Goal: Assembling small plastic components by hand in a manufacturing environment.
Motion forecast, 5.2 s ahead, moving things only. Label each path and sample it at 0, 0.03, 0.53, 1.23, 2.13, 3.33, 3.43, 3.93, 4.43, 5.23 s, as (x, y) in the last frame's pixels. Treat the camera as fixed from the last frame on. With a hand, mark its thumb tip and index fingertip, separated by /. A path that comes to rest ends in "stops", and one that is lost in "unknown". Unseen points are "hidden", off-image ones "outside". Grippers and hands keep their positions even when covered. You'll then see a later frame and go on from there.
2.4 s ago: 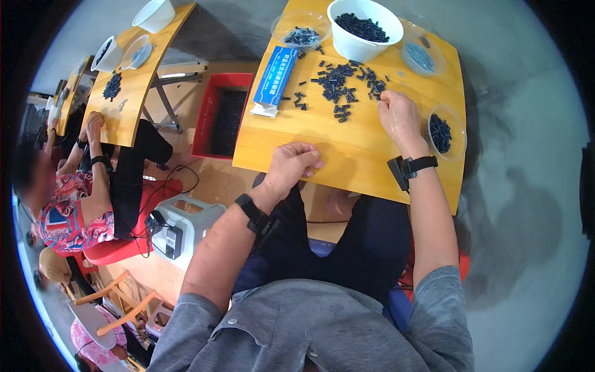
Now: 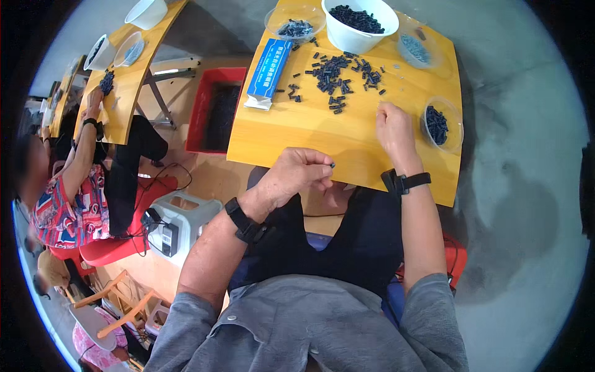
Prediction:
small black plastic sleeve: (332, 166) (331, 162) (333, 153) (334, 154) (335, 160) (343, 167) (343, 166) (343, 163) (347, 160) (339, 173)
tiny pale blue insert: hidden hidden hidden (338, 153) (337, 160) (346, 166) (345, 165) (345, 161) (349, 158) hidden
left hand: (329, 167)/(331, 166) (329, 165)/(331, 164) (329, 156)/(332, 154) (332, 156)/(336, 157) (334, 164)/(338, 163) (344, 174)/(345, 172) (344, 173)/(345, 171) (344, 169)/(346, 168) (347, 167)/(348, 165) (339, 177)/(343, 175)
right hand: (381, 112)/(382, 111) (381, 112)/(382, 110) (378, 108)/(380, 110) (345, 150)/(344, 155) (343, 157)/(342, 155) (354, 171)/(351, 171) (353, 171)/(350, 169) (354, 167)/(352, 164) (356, 167)/(357, 161) (349, 175)/(345, 172)

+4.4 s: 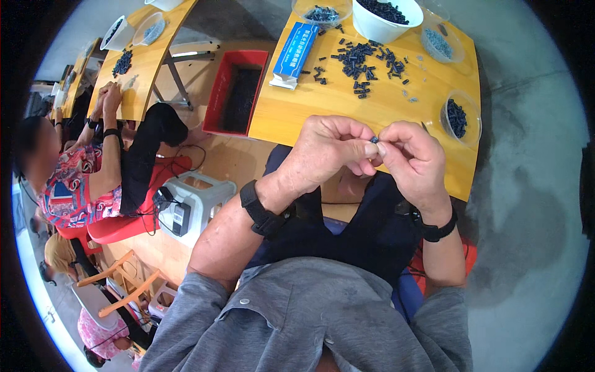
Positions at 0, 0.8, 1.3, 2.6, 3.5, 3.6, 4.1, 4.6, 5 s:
small black plastic sleeve: (374, 140) (364, 154) (368, 148) (357, 132) (366, 152) stops
small black plastic plug: hidden hidden hidden (392, 69) (376, 146) (377, 148) (373, 149) stops
left hand: (373, 147)/(375, 146) (364, 157)/(367, 156) (367, 153)/(369, 151) (352, 138)/(356, 130) (361, 157)/(366, 149) stops
right hand: (382, 147)/(384, 141) (374, 157)/(370, 153) (393, 100)/(391, 99) (397, 76)/(396, 75) (383, 148)/(379, 141) (386, 149)/(381, 143) (382, 150)/(377, 142) (378, 147)/(373, 140) (379, 147)/(375, 139)

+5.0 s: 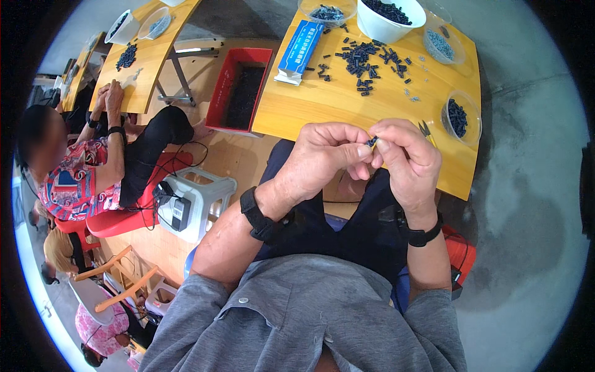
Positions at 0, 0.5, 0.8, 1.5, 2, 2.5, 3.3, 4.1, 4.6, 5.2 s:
small black plastic sleeve: (369, 143) (373, 149) (374, 145) (376, 165) (380, 178) (377, 173) (378, 158) (378, 170) hidden hidden
small black plastic plug: (374, 140) (376, 148) (377, 143) (378, 164) (382, 177) (380, 171) (381, 154) (381, 167) hidden hidden
left hand: (365, 148)/(372, 146) (370, 152)/(376, 149) (375, 148)/(380, 147) (373, 168)/(379, 168) (377, 181)/(381, 181) (376, 177)/(381, 178) (373, 167)/(379, 164) (374, 171)/(383, 173) (362, 173)/(373, 164) (351, 144)/(349, 140)
right hand: (382, 140)/(378, 133) (384, 148)/(382, 143) (384, 143)/(380, 138) (386, 163)/(379, 160) (390, 182)/(384, 175) (385, 172)/(385, 167) (417, 150)/(394, 161) (386, 148)/(377, 196) (370, 153)/(364, 187) (455, 109)/(458, 115)

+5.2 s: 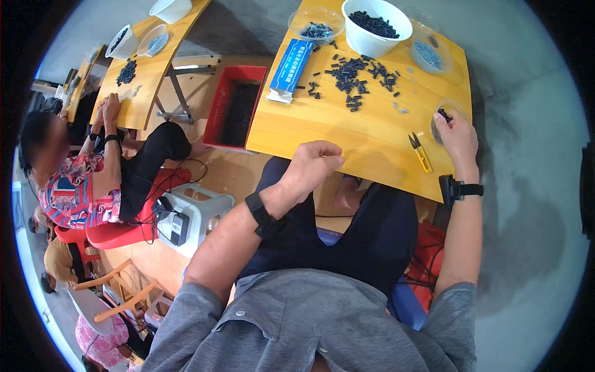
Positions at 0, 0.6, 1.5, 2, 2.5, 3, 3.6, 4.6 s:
small black plastic sleeve: hidden (359, 104) (367, 121) (355, 145) (342, 156) (335, 148) (336, 148) (341, 145)
left hand: (341, 159)/(339, 155) (334, 147)/(335, 145) (343, 138)/(345, 130) (349, 141)/(350, 146) (339, 158)/(341, 156) (334, 151)/(335, 149) (334, 152)/(334, 150) (338, 146)/(341, 146)
right hand: (444, 118)/(448, 124) (365, 108)/(362, 101) (373, 126)/(369, 120) (362, 145)/(356, 144) (389, 121)/(388, 116) (396, 115)/(396, 108) (390, 100)/(389, 96) (372, 116)/(371, 121)

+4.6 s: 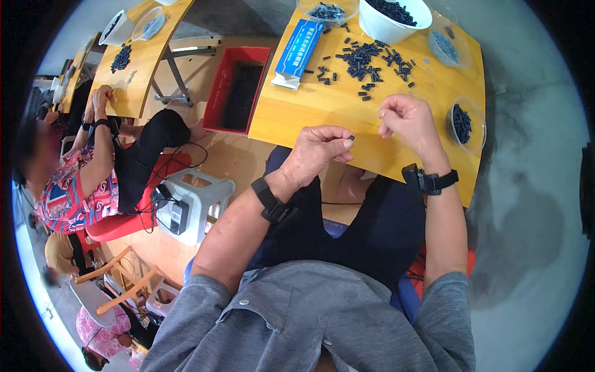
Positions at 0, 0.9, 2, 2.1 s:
small black plastic sleeve: (351, 138) (365, 167) (377, 192) (377, 194)
tiny pale blue insert: hidden (368, 171) (381, 190) (381, 192)
left hand: (349, 139)/(352, 139) (363, 170)/(367, 168) (375, 200)/(380, 195) (376, 201)/(381, 198)
right hand: (386, 109)/(384, 113) (375, 170)/(377, 169) (390, 196)/(389, 192) (391, 197)/(390, 193)

